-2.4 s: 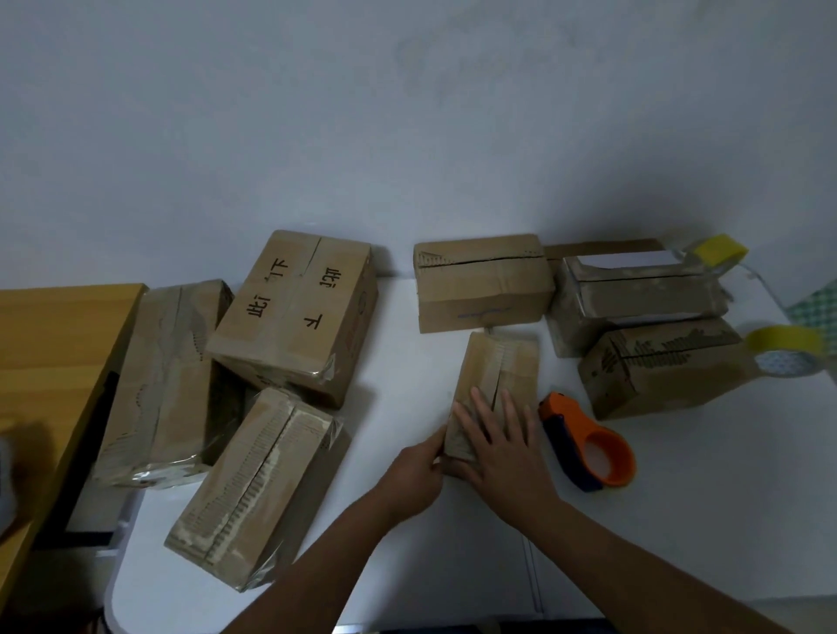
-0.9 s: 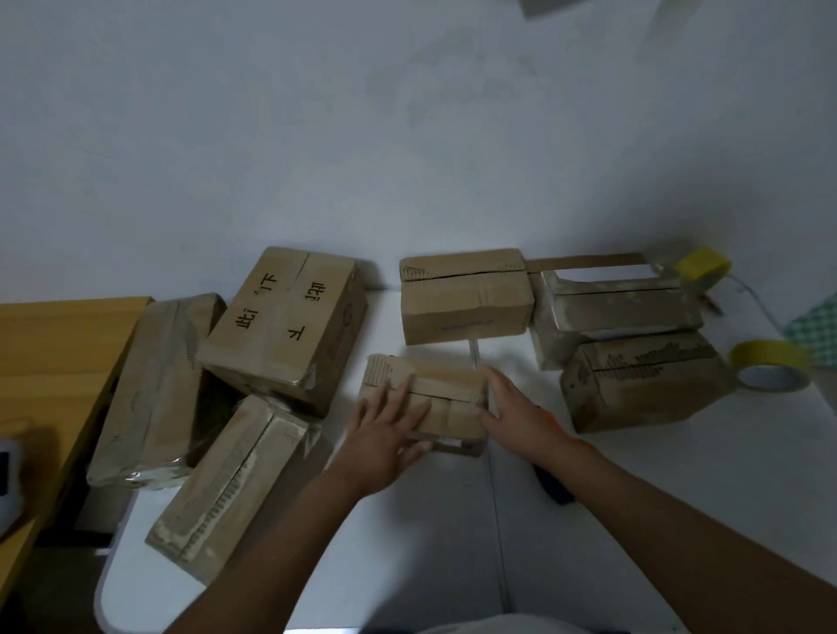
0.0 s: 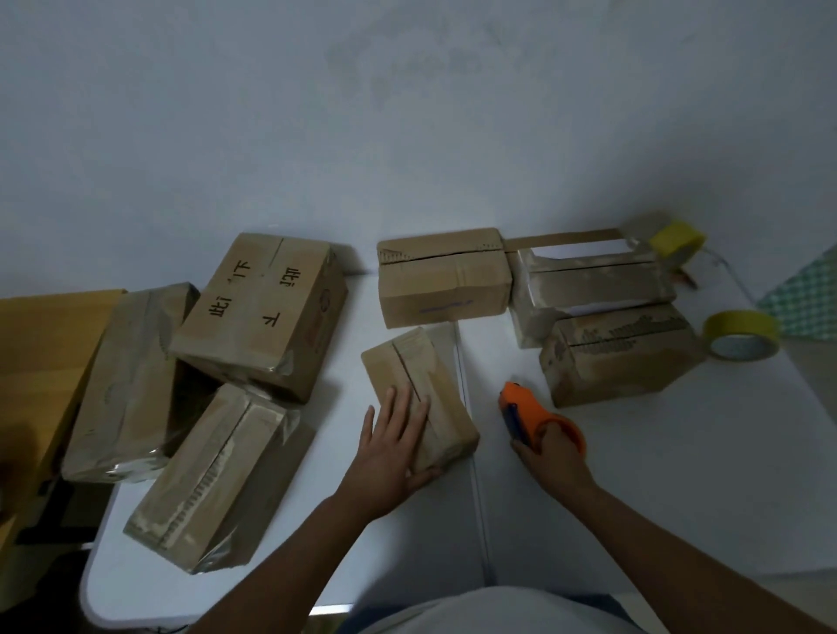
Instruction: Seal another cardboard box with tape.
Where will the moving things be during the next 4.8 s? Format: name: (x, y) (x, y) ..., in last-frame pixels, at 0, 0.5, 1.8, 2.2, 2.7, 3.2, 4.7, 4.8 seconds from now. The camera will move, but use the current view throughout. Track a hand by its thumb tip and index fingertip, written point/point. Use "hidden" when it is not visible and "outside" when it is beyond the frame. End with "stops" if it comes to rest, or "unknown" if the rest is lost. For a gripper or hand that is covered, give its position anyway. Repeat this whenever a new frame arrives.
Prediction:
small narrow cardboard box: (420, 400) (420, 381) (429, 374) (429, 374) (429, 374) (425, 368) (436, 364) (437, 364)
orange and blue tape dispenser: (538, 424) (531, 428) (537, 429) (544, 423) (527, 407) (497, 437) (526, 443) (546, 449)
left hand: (443, 466)/(424, 395) (425, 447)/(429, 392) (455, 401)/(468, 410) (377, 417)/(381, 426) (375, 413)/(377, 423) (383, 394)/(362, 399) (448, 397)/(458, 365) (448, 396)/(458, 363)
right hand: (515, 446)/(535, 441) (562, 439)/(554, 432) (528, 400)/(550, 423) (528, 398)/(574, 416) (510, 384)/(550, 394) (490, 408)/(523, 428) (521, 421)/(557, 441) (540, 424)/(574, 446)

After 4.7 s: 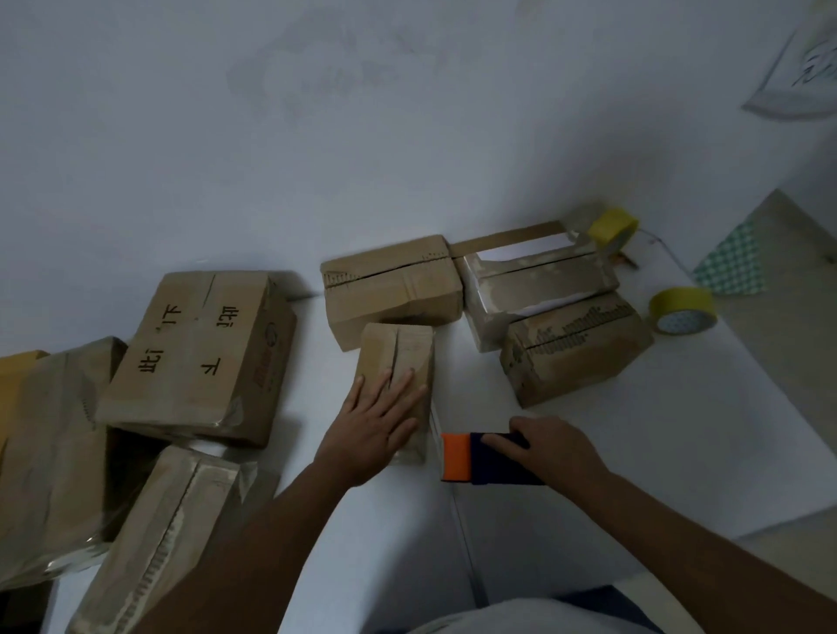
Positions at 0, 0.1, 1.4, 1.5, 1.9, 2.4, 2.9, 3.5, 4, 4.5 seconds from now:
small narrow cardboard box: (395, 390) (395, 390) (369, 399) (370, 398) (368, 395) (369, 392) (368, 391) (367, 388) (364, 392) (360, 391)
orange and blue tape dispenser: (496, 457) (516, 459) (503, 436) (495, 440) (505, 439) stops
left hand: (411, 423)/(418, 386) (411, 422)/(418, 384) (418, 427)/(418, 420) (418, 426)/(418, 418) (417, 422)/(418, 395) (418, 433)/(399, 392) (420, 445)/(399, 390) (417, 443)/(401, 392) (413, 445)/(399, 394) (415, 437)/(396, 388)
right hand: (488, 438)/(526, 450) (507, 437)/(543, 451) (516, 436)/(520, 427) (494, 425)/(496, 416) (441, 417)/(438, 427) (445, 417)/(440, 424) (440, 408)/(435, 419) (407, 413)/(415, 420) (409, 423)/(411, 400) (422, 450)/(411, 407)

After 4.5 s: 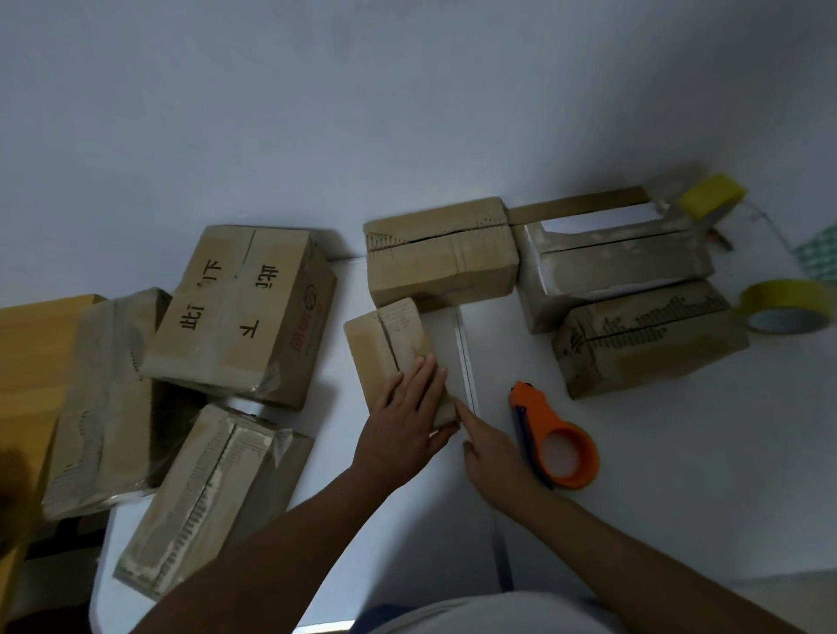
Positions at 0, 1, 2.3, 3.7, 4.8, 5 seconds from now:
small narrow cardboard box: (399, 369) (425, 377) (445, 398) (451, 390) stops
left hand: (454, 423)/(438, 369) (449, 447)/(474, 398) (371, 427)/(389, 429) (404, 430)/(403, 423) (395, 467)/(410, 428) (377, 460)/(391, 421)
right hand: (461, 437)/(452, 390) (495, 426)/(492, 413) (404, 451)/(415, 392) (407, 448)/(416, 395) (408, 448)/(418, 393) (412, 435)/(413, 391)

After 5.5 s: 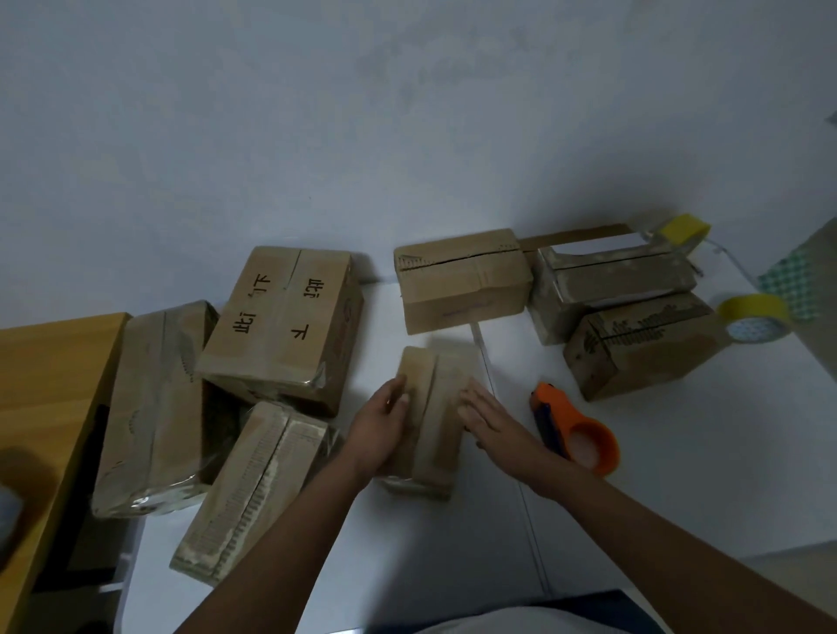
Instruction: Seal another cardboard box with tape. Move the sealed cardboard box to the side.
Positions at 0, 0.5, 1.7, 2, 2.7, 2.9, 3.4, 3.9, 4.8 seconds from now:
small narrow cardboard box: (426, 421) (385, 421) (377, 439) stops
orange and blue tape dispenser: (573, 431) (573, 431) (572, 382) (586, 267) (546, 279) (546, 315) (571, 327) (579, 351) (570, 398)
plain brown cardboard box with creased side: (463, 280) (463, 280) (463, 280) (464, 275) (460, 315) (469, 336) (460, 336) (503, 390) (523, 414)
left hand: (406, 392)/(405, 375) (416, 411)/(399, 365) (476, 388)/(474, 347) (479, 326)/(477, 275) (454, 342)/(486, 298) (471, 372)/(501, 337) (491, 337)/(481, 303) (523, 401)/(533, 366) (535, 343)/(534, 353)
right hand: (459, 408)/(456, 386) (430, 398)/(413, 410) (600, 381)/(587, 391) (619, 270)/(596, 273) (569, 262)/(548, 273) (563, 295)/(550, 316) (589, 310)/(575, 328) (597, 340)/(587, 359) (586, 390)/(573, 395)

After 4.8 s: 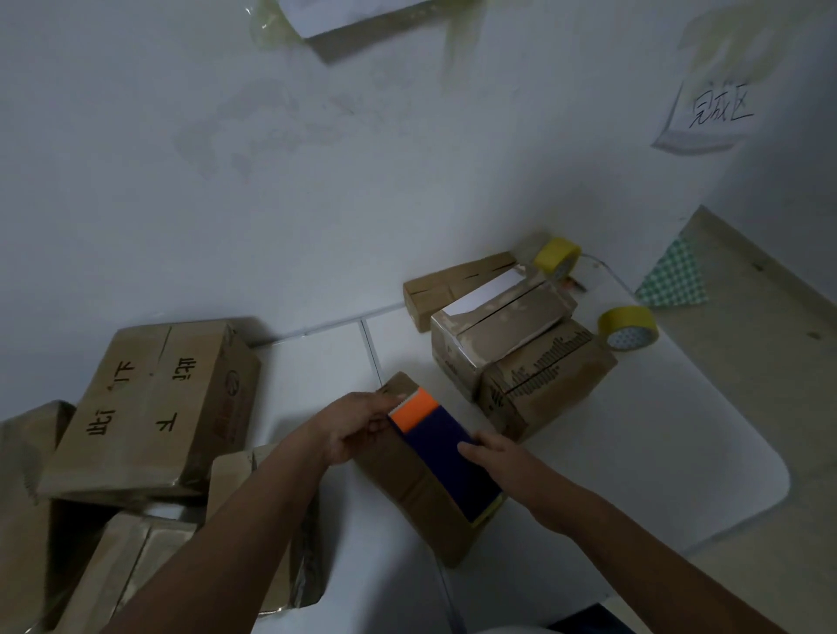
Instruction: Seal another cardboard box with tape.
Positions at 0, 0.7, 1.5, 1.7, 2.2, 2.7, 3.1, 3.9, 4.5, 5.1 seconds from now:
orange and blue tape dispenser: (447, 452) (433, 444) (440, 456) (440, 455) (436, 456) (437, 457) (436, 457) (479, 507) (444, 459) (489, 500)
plain brown cardboard box with creased side: (424, 471) (424, 471) (424, 471) (424, 471) (424, 471) (424, 471) (427, 472) (432, 474) (397, 442) (406, 441)
left hand: (409, 399)/(412, 409) (382, 392)/(390, 397) (357, 389)/(358, 392) (359, 383)/(361, 385) (365, 399)/(369, 403) (368, 392)/(369, 414) (352, 428)/(355, 411) (367, 433)/(359, 405) (370, 424)/(371, 392) (396, 434)/(392, 397)
right hand: (457, 444)/(449, 449) (438, 431)/(453, 446) (441, 434)/(461, 456) (441, 433)/(461, 457) (434, 429)/(453, 450) (433, 429)/(453, 451) (427, 427)/(449, 452) (469, 472)/(492, 499) (432, 431)/(463, 452) (480, 473)/(506, 498)

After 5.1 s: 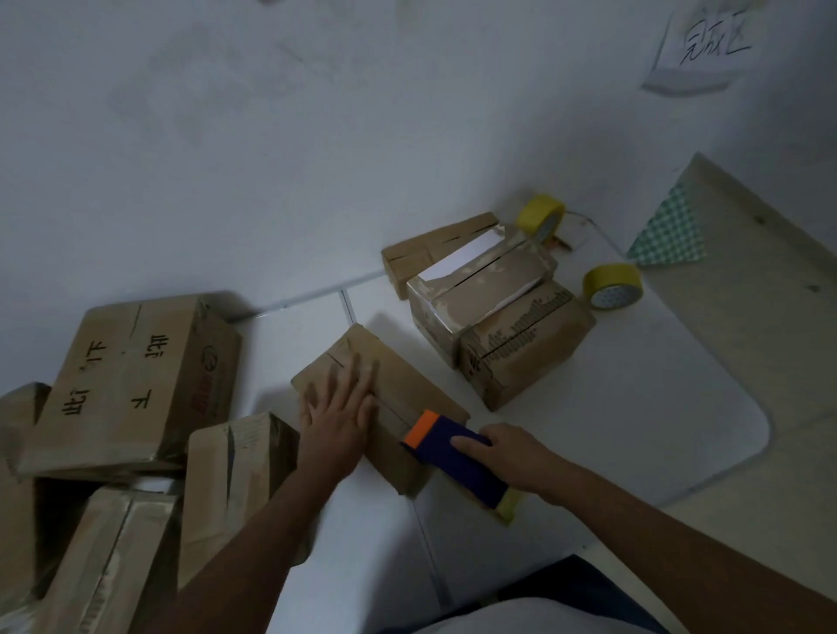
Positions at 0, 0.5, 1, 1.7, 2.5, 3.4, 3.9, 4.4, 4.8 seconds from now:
orange and blue tape dispenser: (462, 461) (442, 448) (468, 481) (486, 501) (501, 463) (480, 452) (484, 457) (501, 429) (487, 444)
plain brown cardboard box with creased side: (379, 408) (365, 392) (367, 395) (370, 399) (369, 390) (366, 394) (365, 392) (393, 403) (399, 399)
left hand: (369, 402)/(366, 365) (368, 402)/(373, 369) (398, 422)/(396, 383) (409, 414)/(402, 378) (423, 439)/(409, 392) (383, 480)/(384, 408) (357, 466)/(373, 411) (364, 473)/(397, 427) (393, 449)/(400, 397)
right hand: (452, 436)/(478, 460) (437, 427)/(464, 452) (462, 459)/(488, 486) (477, 470)/(495, 480) (494, 430)/(505, 425) (439, 464)/(425, 455) (463, 482)/(463, 453) (535, 439)/(533, 453) (492, 414)/(522, 448)

